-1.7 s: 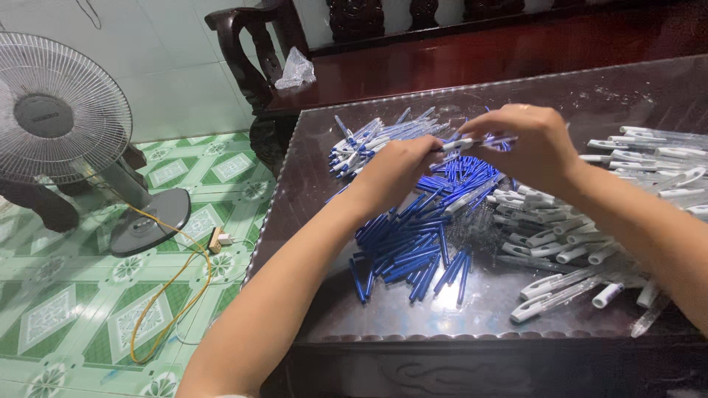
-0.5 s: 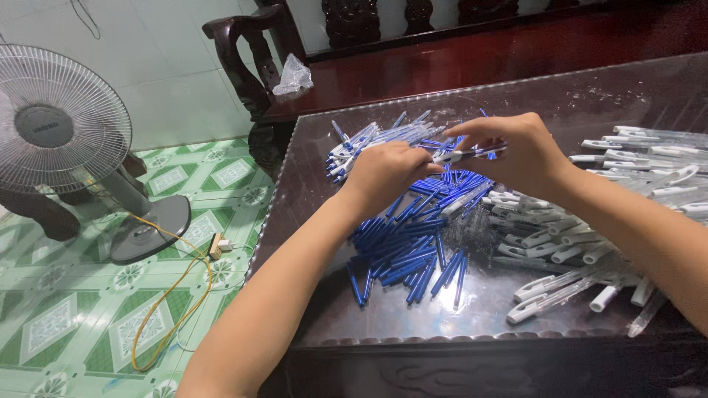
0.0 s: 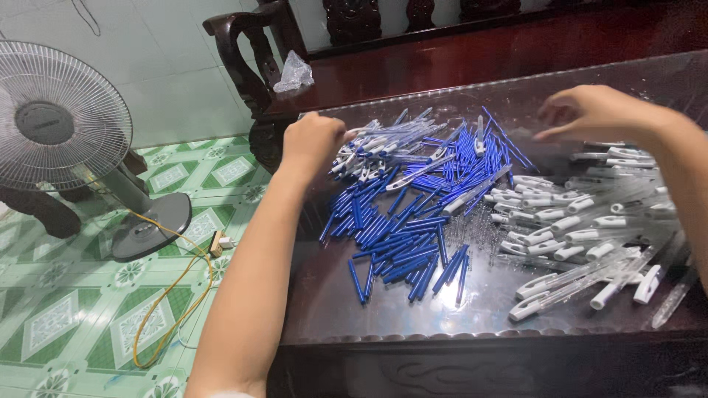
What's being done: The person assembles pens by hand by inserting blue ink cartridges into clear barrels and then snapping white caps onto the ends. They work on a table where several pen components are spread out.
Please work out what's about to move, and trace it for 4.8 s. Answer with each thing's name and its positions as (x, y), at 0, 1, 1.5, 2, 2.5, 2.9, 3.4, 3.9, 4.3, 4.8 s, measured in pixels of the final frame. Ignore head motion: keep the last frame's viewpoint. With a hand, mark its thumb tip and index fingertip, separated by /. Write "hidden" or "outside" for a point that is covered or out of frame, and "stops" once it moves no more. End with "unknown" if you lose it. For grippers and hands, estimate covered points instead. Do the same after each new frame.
clear pen barrel with white clip: hidden (527, 139) (509, 160) (501, 174) (492, 181) (492, 182) (491, 183) (490, 172) (486, 164) (496, 128)
left hand: (356, 136)/(342, 139) (474, 237)/(467, 222) (472, 199)/(467, 199) (463, 184)/(471, 182) (460, 185)/(469, 181) (464, 187)/(467, 184) (467, 199)/(472, 184) (468, 184)/(462, 172) (464, 178)/(449, 157) (451, 136)/(447, 149)
right hand: (535, 142)/(537, 125) (502, 134)/(495, 135) (495, 172)/(488, 174) (493, 186)/(479, 187) (491, 188)/(480, 190) (490, 190)/(481, 193) (489, 193)/(481, 195) (478, 185)/(466, 183) (473, 181)/(462, 173) (470, 139)/(464, 141)

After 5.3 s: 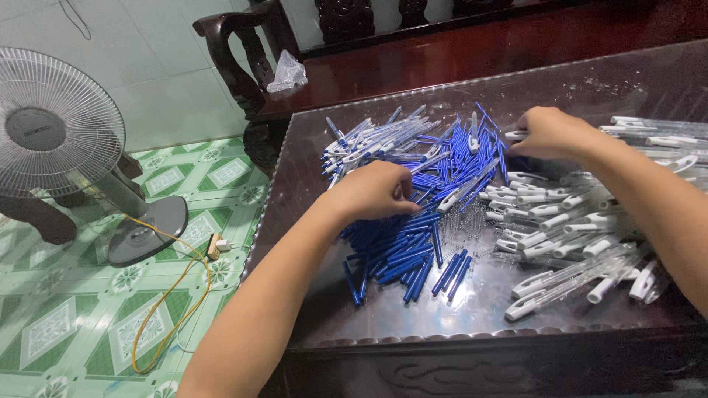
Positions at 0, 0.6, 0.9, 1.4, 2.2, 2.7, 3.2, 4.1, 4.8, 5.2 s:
clear pen barrel with white clip: (519, 136) (526, 128) (529, 112) (498, 106) (493, 110) (504, 115) (500, 127) (474, 145) (461, 145) (483, 130)
thin blue ink cartridge: hidden hidden (514, 115) (495, 88) (490, 100) (435, 112) (433, 129) (474, 145) hidden hidden
dark blue pen tube: hidden hidden hidden (441, 139) (438, 133) (371, 131) (381, 135) (430, 143) hidden hidden
left hand: (420, 211)/(405, 199) (417, 203)/(402, 205) (423, 182)/(401, 181) (438, 148)/(432, 143) (432, 140)/(438, 139) (402, 111)/(396, 137) (407, 120)/(399, 144) (441, 160)/(415, 159) (435, 141)/(433, 179) (435, 130)/(431, 165)
right hand: (504, 153)/(530, 149) (516, 144)/(536, 148) (519, 125)/(529, 137) (469, 119)/(475, 112) (458, 130)/(463, 118) (473, 138)/(465, 126) (479, 147)/(459, 130) (459, 163)/(440, 140) (460, 154)/(442, 143) (461, 143)/(456, 120)

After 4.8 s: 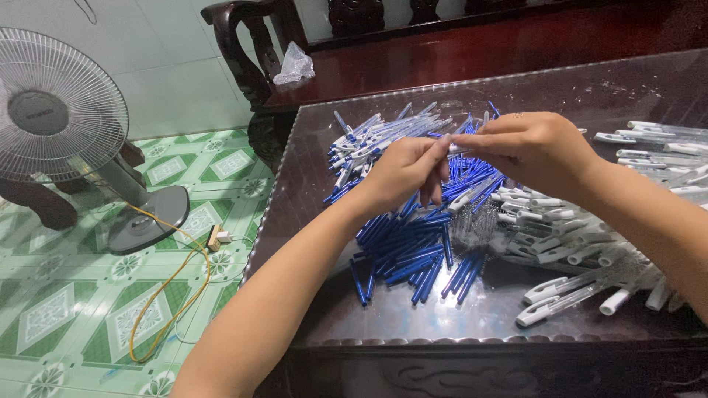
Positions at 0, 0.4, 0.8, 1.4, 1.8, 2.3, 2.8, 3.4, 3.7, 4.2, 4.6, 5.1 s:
clear pen barrel with white clip: (476, 146) (500, 131) (490, 132) (360, 138) hidden hidden hidden hidden hidden hidden hidden hidden
clear pen barrel with white clip: hidden (640, 141) (640, 141) (640, 141) (624, 141) (553, 140) (534, 176) (531, 180) (526, 168) (519, 141) (529, 134) (558, 119)
left hand: (450, 141)/(445, 179) (451, 129)/(444, 165) (445, 130)/(439, 167) (348, 137)/(339, 148) (397, 154)/(389, 144) (471, 230)/(470, 224) (480, 211)/(477, 204) (475, 178)/(478, 180) (466, 173)/(472, 181) (472, 172)/(474, 173) (470, 165)/(473, 157) (476, 209)/(476, 176)
right hand: (474, 155)/(456, 143) (477, 144)/(474, 120) (474, 143)/(470, 124) (600, 137)/(608, 121) (595, 142)/(602, 134) (515, 138)/(509, 134) (499, 181)/(502, 184) (499, 187)/(502, 189) (492, 170)/(493, 175) (471, 179)/(482, 177) (478, 162)/(478, 160) (496, 163)/(525, 161)

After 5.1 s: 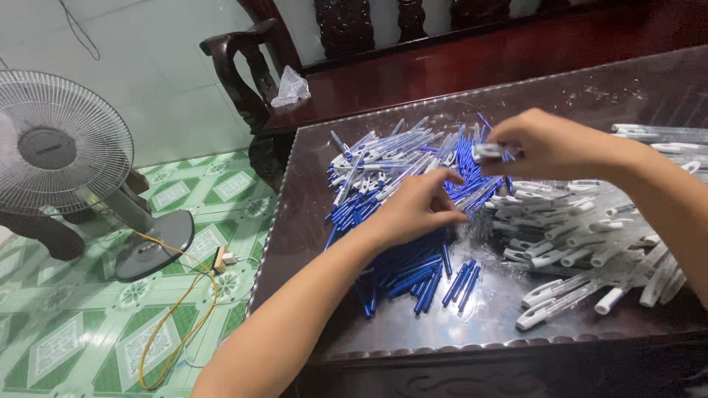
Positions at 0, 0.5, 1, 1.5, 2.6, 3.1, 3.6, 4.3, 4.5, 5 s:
clear pen barrel with white clip: (496, 151) (492, 164) (485, 169) (481, 182) (500, 157) (496, 161) (497, 164) (484, 173) (482, 176) (484, 169)
thin blue ink cartridge: hidden hidden hidden hidden hidden (436, 158) (442, 154) (439, 189) (436, 193) (440, 172)
left hand: (466, 219)/(464, 187) (453, 170)/(455, 187) (451, 171)/(450, 184) (461, 186)/(445, 200) (435, 204)/(430, 202) (400, 144)/(396, 158) (402, 143)/(402, 161) (401, 221)/(392, 213) (399, 223)/(394, 217) (414, 194)/(410, 183)
right hand: (482, 174)/(509, 170) (468, 183)/(471, 186) (467, 188)/(462, 189) (465, 195)/(460, 189) (476, 175)/(495, 174) (483, 176)/(471, 180) (478, 180)/(467, 188) (461, 181)/(445, 180) (461, 187)/(447, 184) (459, 178)/(445, 172)

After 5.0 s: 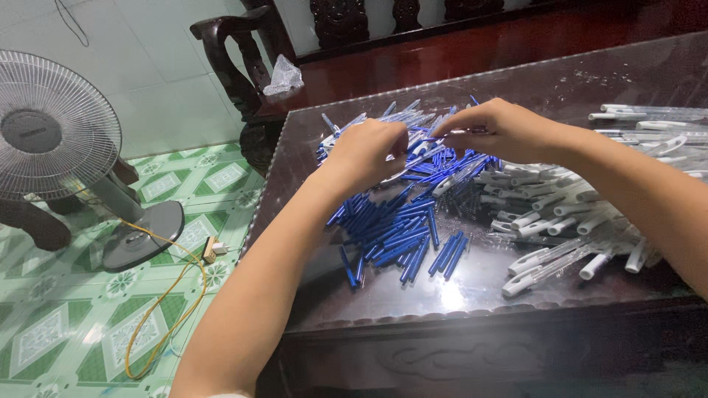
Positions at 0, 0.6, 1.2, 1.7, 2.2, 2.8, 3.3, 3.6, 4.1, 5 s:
clear pen barrel with white clip: (468, 132) (491, 129) (483, 121) (487, 108) (499, 98) (437, 107) (369, 131) hidden hidden hidden
dark blue pen tube: (407, 143) (420, 144) (424, 131) hidden hidden hidden hidden hidden hidden hidden
clear pen barrel with white clip: hidden hidden hidden hidden (629, 118) (629, 118) (629, 118) (624, 116) (608, 122) (522, 111)
left hand: (402, 161)/(398, 150) (406, 150)/(407, 143) (420, 137)/(423, 139) (430, 135)/(427, 153) (432, 115)/(437, 152) (393, 108)/(394, 136) (354, 140)/(343, 147) (389, 141)/(372, 139) (448, 219)/(447, 208) (464, 178)/(457, 176)
right hand: (444, 142)/(432, 138) (447, 141)/(439, 136) (454, 134)/(429, 95) (449, 127)/(430, 97) (450, 112)/(435, 88) (460, 128)/(445, 72) (571, 118)/(569, 114) (609, 121)/(610, 111) (602, 127)/(601, 122) (510, 125)/(501, 126)

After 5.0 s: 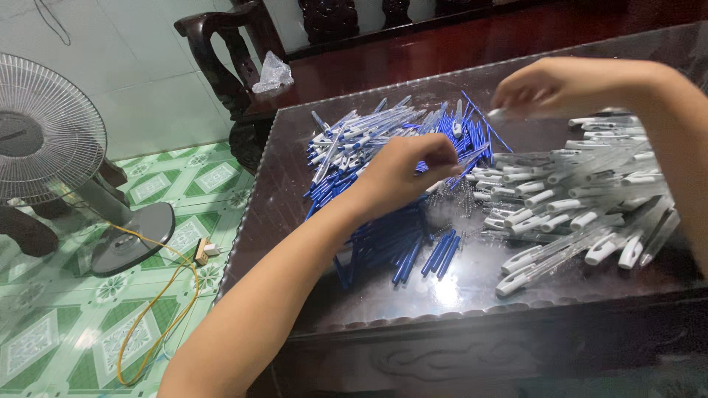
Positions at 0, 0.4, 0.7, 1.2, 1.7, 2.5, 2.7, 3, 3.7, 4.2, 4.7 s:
clear pen barrel with white clip: (522, 106) (474, 141) (465, 138) (501, 109) (476, 107) (488, 107) (491, 105) (480, 114) (479, 115) (483, 116) (476, 116)
thin blue ink cartridge: hidden hidden hidden hidden (421, 163) (437, 115) (438, 116) (430, 125) (427, 126) (433, 128) (425, 133)
left hand: (460, 175)/(453, 173) (453, 161)/(448, 156) (449, 156)/(446, 151) (427, 167)/(438, 153) (431, 167)/(429, 168) (405, 133)/(405, 134) (405, 133)/(405, 135) (409, 134)/(409, 137) (421, 148)/(407, 133) (398, 194)/(393, 190) (399, 156)/(401, 151)
right hand: (506, 119)/(496, 121) (468, 149)/(460, 158) (462, 144)/(446, 149) (469, 62)/(475, 92) (450, 91)/(472, 113) (474, 98)/(485, 124) (475, 99)/(480, 122) (464, 115)/(449, 121) (456, 122)/(442, 122) (466, 125)/(453, 126) (457, 127)/(442, 128)

